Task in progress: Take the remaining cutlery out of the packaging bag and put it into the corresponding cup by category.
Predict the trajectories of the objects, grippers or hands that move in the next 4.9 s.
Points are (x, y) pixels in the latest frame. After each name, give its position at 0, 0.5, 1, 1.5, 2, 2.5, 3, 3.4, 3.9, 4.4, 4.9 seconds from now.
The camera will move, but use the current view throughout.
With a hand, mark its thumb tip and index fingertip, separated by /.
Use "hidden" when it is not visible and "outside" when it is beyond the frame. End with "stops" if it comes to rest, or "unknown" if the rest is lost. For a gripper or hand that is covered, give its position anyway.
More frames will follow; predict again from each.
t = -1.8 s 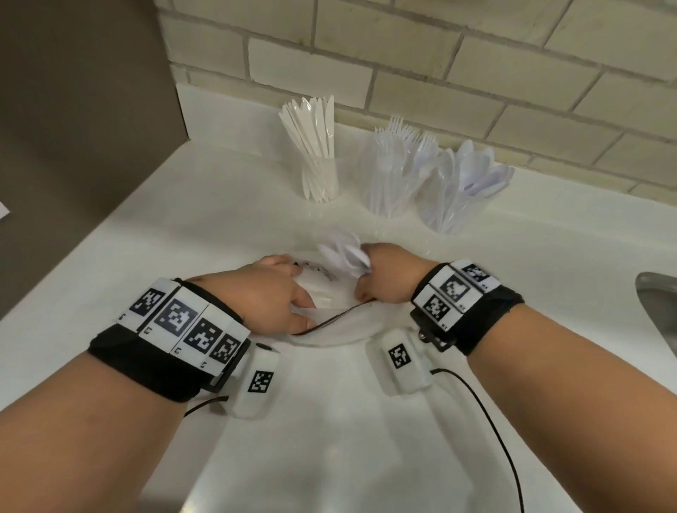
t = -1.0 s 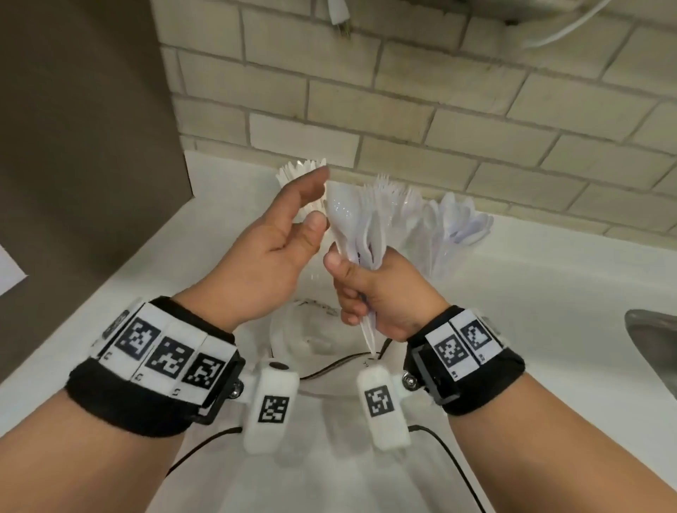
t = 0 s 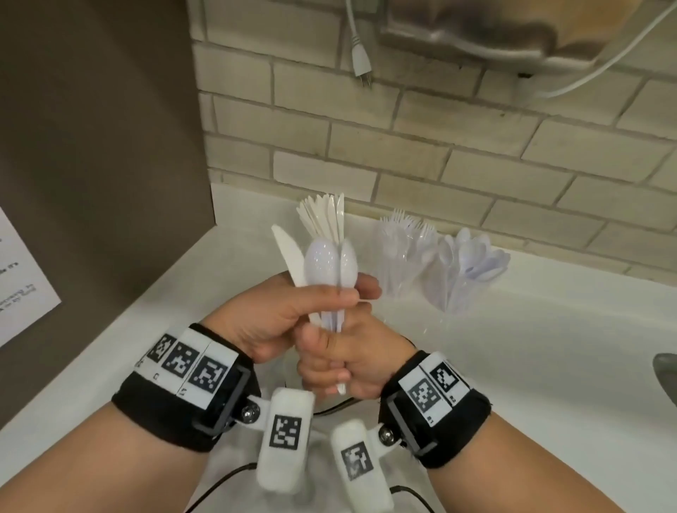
bunch of white plastic cutlery: (331, 296) (328, 273) (290, 279) (305, 311) (280, 308) (293, 308) (322, 313) (327, 322) (317, 292) (333, 295) (326, 299)
white plastic knife: (299, 275) (316, 266) (286, 255) (331, 269) hidden hidden hidden hidden hidden hidden hidden
small bunch of white plastic forks: hidden hidden hidden hidden hidden hidden hidden (393, 234) (334, 287) (376, 260) (378, 265)
left hand: (356, 296)/(369, 290) (365, 282)/(362, 283) (318, 249)/(314, 279) (322, 267)/(324, 301) (298, 266)/(307, 290) (318, 280)/(323, 292) (346, 291)/(352, 297) (345, 299)/(365, 300) (353, 306)/(357, 281) (367, 298)/(372, 288) (344, 289)/(348, 298)
right hand: (302, 316)/(317, 340) (318, 349)/(329, 335) (330, 247)/(348, 279) (353, 198)/(349, 208) (366, 154)/(360, 158) (360, 198)/(357, 183) (335, 261)/(339, 252) (415, 205)/(412, 205) (327, 269)/(329, 278) (346, 264)/(337, 252) (349, 270)/(348, 273)

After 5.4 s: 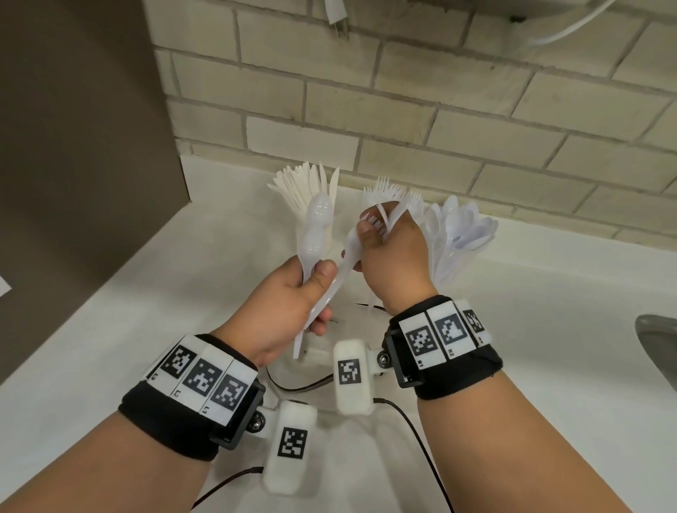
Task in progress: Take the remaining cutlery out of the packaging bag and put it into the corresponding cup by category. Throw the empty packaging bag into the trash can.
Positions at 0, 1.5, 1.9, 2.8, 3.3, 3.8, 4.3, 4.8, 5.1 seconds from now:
translucent zip bag with black trim: (318, 363) (318, 363) (318, 363) (354, 386) (351, 380) (345, 311) (339, 351) (339, 377) (338, 417)
bunch of white plastic cutlery: (309, 270) (303, 267) (317, 268) (481, 207) hidden hidden hidden hidden hidden
left hand: (334, 261)/(339, 272) (315, 257)/(322, 285) (326, 255)/(332, 292) (329, 437)/(360, 319) (330, 369)/(348, 325) (321, 299)/(305, 313) (298, 321)/(303, 313) (311, 365)/(328, 340) (311, 384)/(333, 349)
right hand: (362, 217)/(362, 213) (408, 174)/(417, 150) (389, 172)/(386, 158) (497, 182)/(492, 176) (457, 225)/(465, 204) (388, 278)/(411, 264) (392, 329)/(390, 328) (399, 370)/(377, 342) (352, 396)/(377, 381)

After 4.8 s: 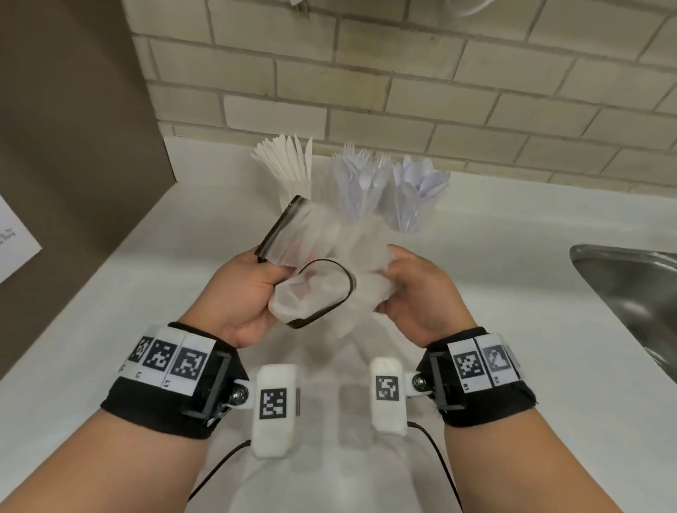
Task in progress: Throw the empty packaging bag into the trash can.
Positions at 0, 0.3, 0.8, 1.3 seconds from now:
translucent zip bag with black trim: (329, 267) (331, 280) (349, 309) (371, 363)
left hand: (307, 273)/(318, 256) (308, 280)/(322, 250) (348, 335)/(334, 284) (354, 314)/(348, 293)
right hand: (374, 269)/(356, 253) (340, 283)/(357, 271) (355, 310)/(367, 245) (377, 350)/(344, 350)

